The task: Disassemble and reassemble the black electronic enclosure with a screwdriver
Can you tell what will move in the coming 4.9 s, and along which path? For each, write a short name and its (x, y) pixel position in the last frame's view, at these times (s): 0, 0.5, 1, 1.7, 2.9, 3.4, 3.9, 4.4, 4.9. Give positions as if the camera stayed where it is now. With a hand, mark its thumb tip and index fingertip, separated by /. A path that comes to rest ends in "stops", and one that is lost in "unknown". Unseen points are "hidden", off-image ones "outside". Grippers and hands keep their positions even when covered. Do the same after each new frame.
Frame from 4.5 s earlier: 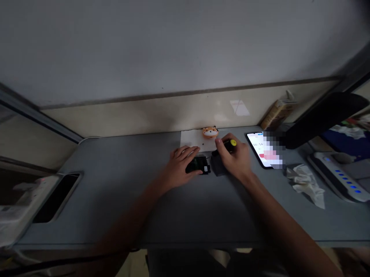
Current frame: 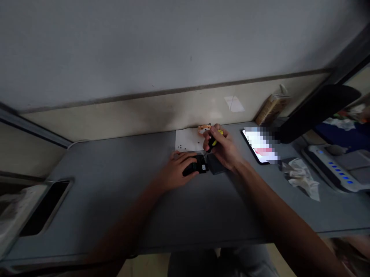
black and yellow screwdriver: (212, 143) (211, 142) (211, 142) (212, 142) (206, 139) (206, 140) (203, 141) (200, 141) (200, 142)
left hand: (197, 170)/(197, 164) (197, 170)/(199, 164) (197, 171)/(199, 164) (197, 171)/(199, 164) (185, 152)/(185, 151) (182, 152)/(183, 153) (181, 154)/(183, 156) (182, 157)/(184, 158) (176, 154)/(180, 154)
right hand: (209, 128)/(216, 136) (213, 128)/(216, 134) (214, 128)/(215, 134) (208, 127)/(210, 134) (214, 123)/(209, 133) (213, 123)/(209, 133) (209, 125)/(207, 134) (205, 129)/(202, 131) (202, 132)/(201, 133)

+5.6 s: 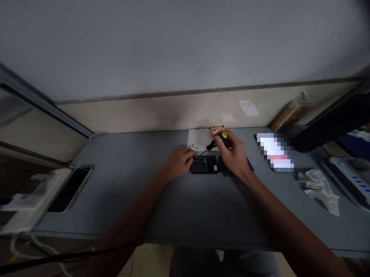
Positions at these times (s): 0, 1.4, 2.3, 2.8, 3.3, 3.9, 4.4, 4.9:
black and yellow screwdriver: (213, 145) (206, 146) (213, 143) (217, 141) (215, 142) (209, 145) (205, 147) (205, 146)
right hand: (214, 137)/(213, 140) (202, 130)/(206, 138) (215, 125)/(222, 135) (220, 123)/(226, 134) (219, 123)/(224, 134) (209, 130)/(215, 137) (202, 130)/(205, 139) (212, 128)/(203, 133)

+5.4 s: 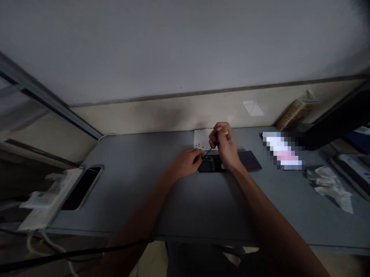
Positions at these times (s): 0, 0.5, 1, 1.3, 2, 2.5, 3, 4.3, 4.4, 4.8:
black and yellow screwdriver: (216, 144) (217, 144) (219, 144) (216, 141) (222, 144) (220, 144) (220, 143) (248, 150) (247, 165) (245, 162)
black enclosure cover: (246, 162) (246, 162) (246, 162) (246, 162) (246, 162) (246, 162) (246, 162) (242, 164) (239, 163) (234, 162)
left hand: (200, 157)/(205, 158) (199, 157)/(205, 157) (200, 157)/(205, 157) (199, 157)/(205, 157) (199, 157)/(204, 157) (199, 157)/(204, 158) (199, 157)/(204, 158) (204, 173)/(207, 152) (202, 177)/(208, 154) (207, 174)/(211, 155)
right hand: (223, 122)/(217, 130) (224, 121)/(218, 133) (226, 122)/(221, 132) (220, 125)/(219, 133) (223, 123)/(226, 135) (220, 125)/(224, 135) (221, 125)/(224, 134) (234, 155)/(231, 148) (241, 174)/(232, 158) (236, 172)/(229, 159)

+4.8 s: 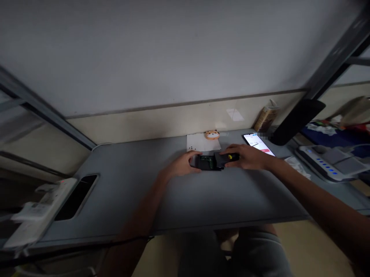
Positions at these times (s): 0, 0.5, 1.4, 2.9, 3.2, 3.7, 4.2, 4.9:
black and yellow screwdriver: (231, 157) (213, 161) (221, 138) (223, 141) (222, 142) (215, 138) (210, 143) (231, 138)
black enclosure base with circuit board: (206, 162) (207, 162) (212, 161) (209, 153) stops
black enclosure cover: (223, 159) (208, 158) (215, 158) (209, 149) stops
left hand: (200, 171)/(203, 155) (202, 170)/(202, 149) (205, 171)/(205, 154) (195, 149)/(199, 149) (197, 153)/(202, 152) (184, 149)/(190, 147) (183, 153)/(190, 153) (203, 156)/(207, 153)
right hand: (224, 166)/(218, 156) (210, 170)/(205, 157) (230, 127)/(221, 137) (230, 130)/(226, 139) (229, 131)/(225, 140) (219, 131)/(214, 139) (213, 136)/(210, 142) (242, 126)/(236, 135)

